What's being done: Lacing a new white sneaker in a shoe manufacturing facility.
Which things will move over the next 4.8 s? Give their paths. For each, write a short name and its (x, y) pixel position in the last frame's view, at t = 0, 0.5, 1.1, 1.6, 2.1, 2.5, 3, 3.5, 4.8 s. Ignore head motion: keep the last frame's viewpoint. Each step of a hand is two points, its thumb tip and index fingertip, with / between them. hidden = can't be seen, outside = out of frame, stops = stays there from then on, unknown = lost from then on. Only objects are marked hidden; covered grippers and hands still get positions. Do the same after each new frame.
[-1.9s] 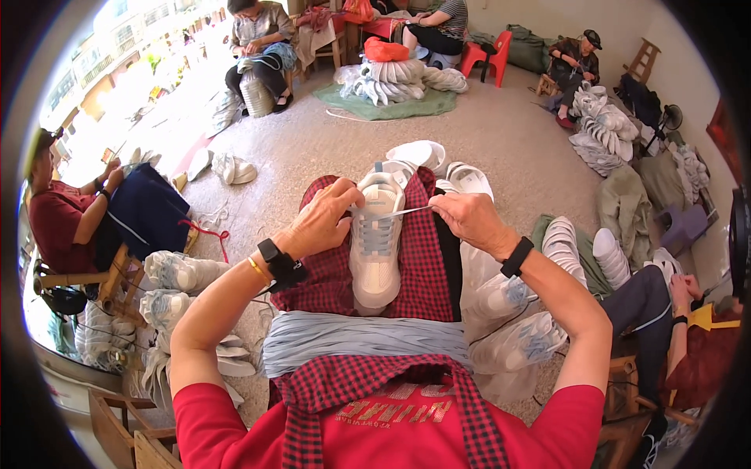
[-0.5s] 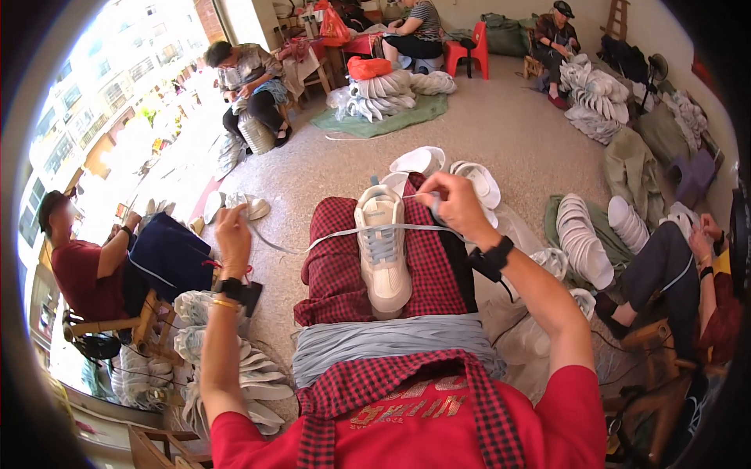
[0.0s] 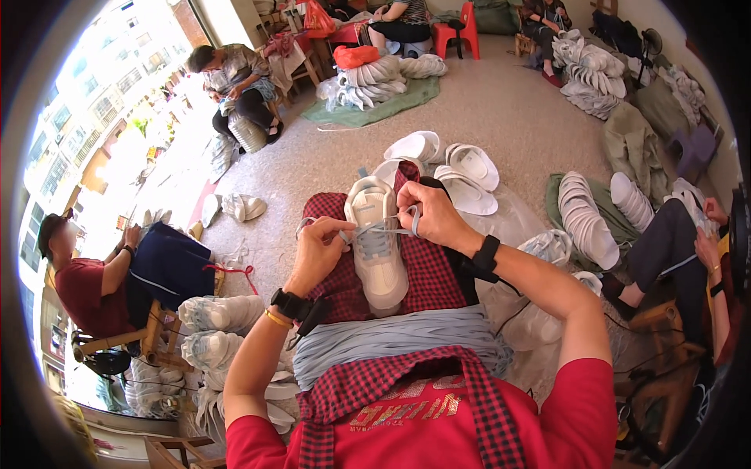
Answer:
left hand: (348, 232)/(353, 227) (335, 227)/(340, 218) (345, 228)/(350, 220) (352, 228)/(353, 218) (352, 225)/(355, 218) (359, 216)/(352, 218) (304, 25)/(305, 41) (338, 30)/(353, 41) (284, 238)/(281, 228)
right hand: (402, 216)/(404, 208) (392, 210)/(392, 203) (401, 214)/(393, 203) (399, 217)/(387, 205) (401, 207)/(393, 213) (391, 219)/(395, 216) outside/(325, 10) (362, 184)/(341, 177) (508, 151)/(500, 146)

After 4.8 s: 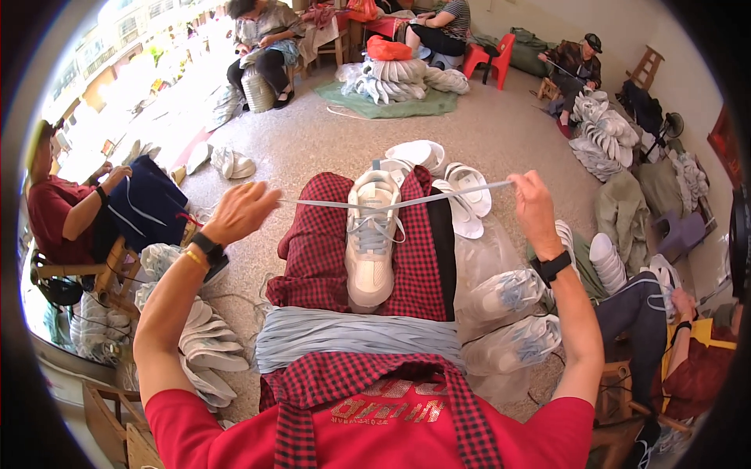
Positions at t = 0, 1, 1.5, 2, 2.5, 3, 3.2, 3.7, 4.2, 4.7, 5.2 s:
white sneaker with blue stripes: (371, 240) (371, 241) (370, 240) (365, 239) (366, 243) (368, 246) (367, 244) (367, 244) (370, 234) (386, 214) (470, 228)
white sneaker with blue stripes: hidden hidden hidden hidden hidden hidden hidden hidden hidden (350, 270) (362, 206)
light blue shoelace: (372, 223) (369, 227) (371, 227) (373, 230) (374, 230) (372, 230) (371, 229) (368, 220) (383, 217) (413, 201) (496, 196)
left hand: (276, 207)/(276, 196) (336, 199)/(347, 193) (335, 209)/(342, 201) (342, 210)/(349, 202) (350, 207)/(357, 204) (358, 207)/(351, 202) (370, 181)/(366, 182) (368, 104)/(365, 94) (329, 192)/(330, 182) (349, 182)/(347, 185) (342, 154)/(353, 143)
right hand: (518, 186)/(512, 179) (395, 211)/(404, 208) (396, 209)/(402, 204) (397, 211)/(395, 199) (408, 209)/(396, 204) (391, 204)/(392, 204) (389, 202)/(397, 206) (367, 126)/(376, 144) (383, 186)/(383, 191) (423, 160)/(411, 158) (502, 173)/(480, 166)

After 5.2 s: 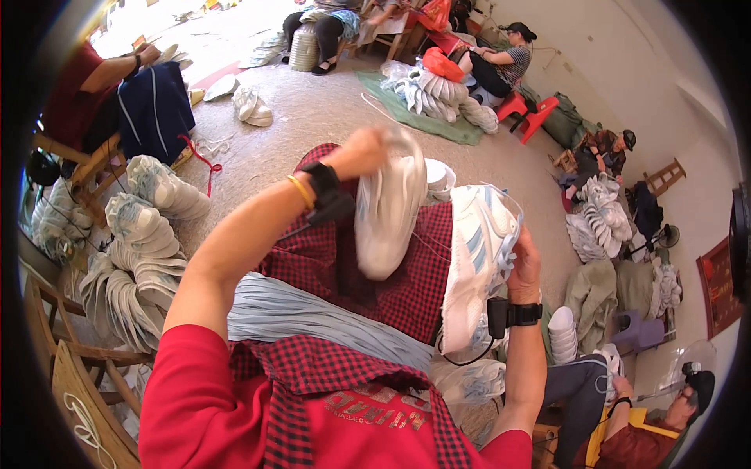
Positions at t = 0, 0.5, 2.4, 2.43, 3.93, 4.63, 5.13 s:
white sneaker with blue stripes: (479, 264) (461, 198) hidden hidden hidden hidden hidden
white sneaker with blue stripes: (388, 205) (224, 170) (377, 228) (376, 227) (397, 218) stops
light blue shoelace: (507, 244) (484, 187) hidden hidden hidden hidden hidden
light blue shoelace: hidden hidden hidden hidden (427, 98) (393, 279) (401, 293)
left hand: (383, 147)/(397, 142) (225, 117)/(236, 101) (385, 188)/(384, 180) (379, 198)/(377, 192) (306, 15)/(321, 32) (386, 274)/(373, 277) (387, 257)/(376, 260)
right hand: (521, 227)/(503, 212) (504, 175)/(489, 168) (421, 215)/(422, 204) (416, 229)/(416, 219) (516, 288)/(518, 293) (400, 280)/(394, 285) (396, 256)/(391, 260)

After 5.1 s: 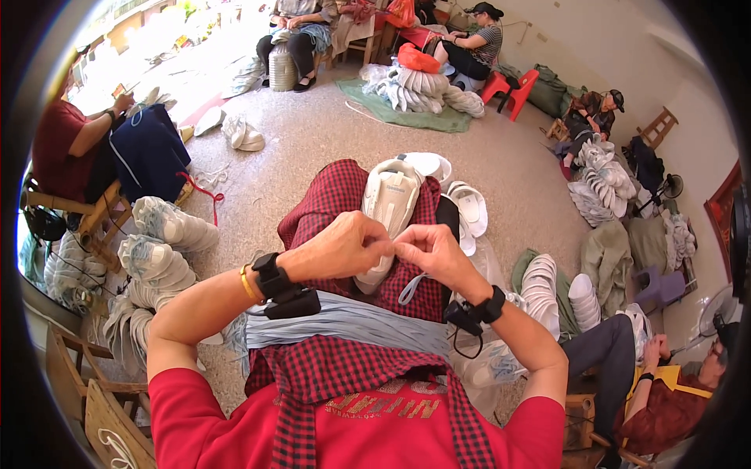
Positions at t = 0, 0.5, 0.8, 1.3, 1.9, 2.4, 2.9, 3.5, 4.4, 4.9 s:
light blue shoelace: (408, 281) (421, 272) (423, 275) (424, 276) (422, 275) (355, 224) (340, 235) (398, 235) (397, 240) (377, 224)
left hand: (389, 249)/(379, 255) (371, 227)/(372, 222) (372, 228)/(372, 222) (372, 227)/(373, 221) (374, 231)/(375, 227) (235, 204)/(235, 200) (103, 140)/(100, 133) (355, 237)/(363, 223) (100, 167)/(104, 163) unknown
right hand: (397, 248)/(394, 252) (400, 235)/(400, 229) (402, 233)/(404, 232) (399, 233)/(401, 232) (395, 235)/(396, 234) (416, 245)/(419, 244) (469, 239)/(472, 240) (436, 247)/(443, 241) (594, 298)/(595, 299) (707, 290)/(706, 288)

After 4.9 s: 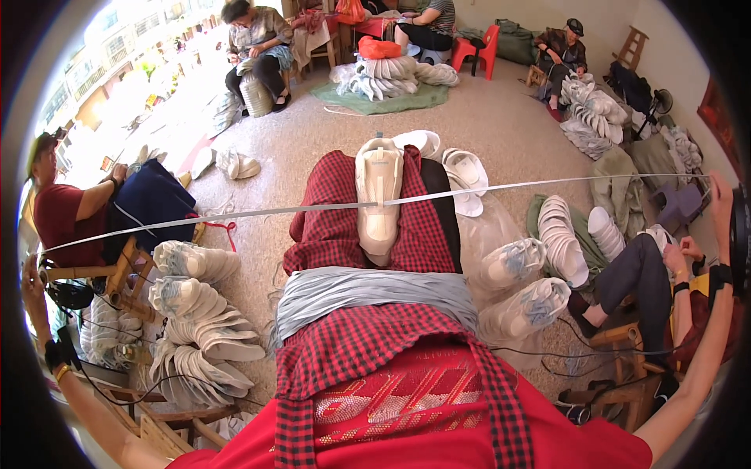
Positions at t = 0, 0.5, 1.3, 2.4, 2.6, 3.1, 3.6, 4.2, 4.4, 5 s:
light blue shoelace: (378, 204) (400, 220) (395, 224) (394, 225) (396, 225) (399, 228) (400, 227) (400, 234) (400, 229) (398, 214)
right hand: (714, 178)/(713, 177) (727, 197)/(727, 191) (406, 209)/(403, 203) (396, 211)/(397, 208) (398, 212)/(399, 209) (399, 213)/(400, 209) (398, 212)/(399, 209) (396, 212)/(389, 202) (397, 209)/(391, 205) (406, 205)/(398, 202)

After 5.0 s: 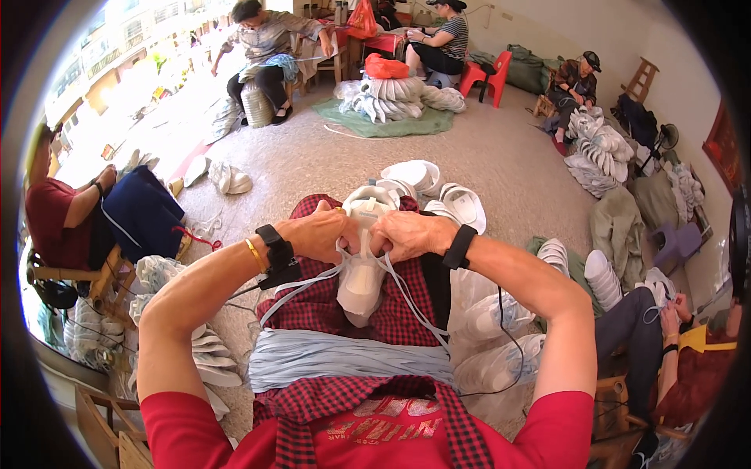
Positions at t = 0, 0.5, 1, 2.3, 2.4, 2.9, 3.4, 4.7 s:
light blue shoelace: (385, 267) (391, 273) (391, 276) (395, 287) (398, 285) (407, 280) (401, 290) (377, 234)
left hand: (335, 259)/(350, 252) (335, 264)/(346, 258) (340, 263)/(349, 259) (343, 263)/(350, 262) (345, 259)/(346, 257) (367, 263)/(360, 252) (373, 240)/(363, 249) (373, 151)/(389, 161)
right hand: (394, 259)/(386, 254) (390, 263)/(380, 255) (392, 266)/(384, 259) (391, 264)/(390, 260) (392, 263)/(391, 259) (402, 263)/(391, 261) (388, 259)/(394, 253) (389, 140)/(384, 140)

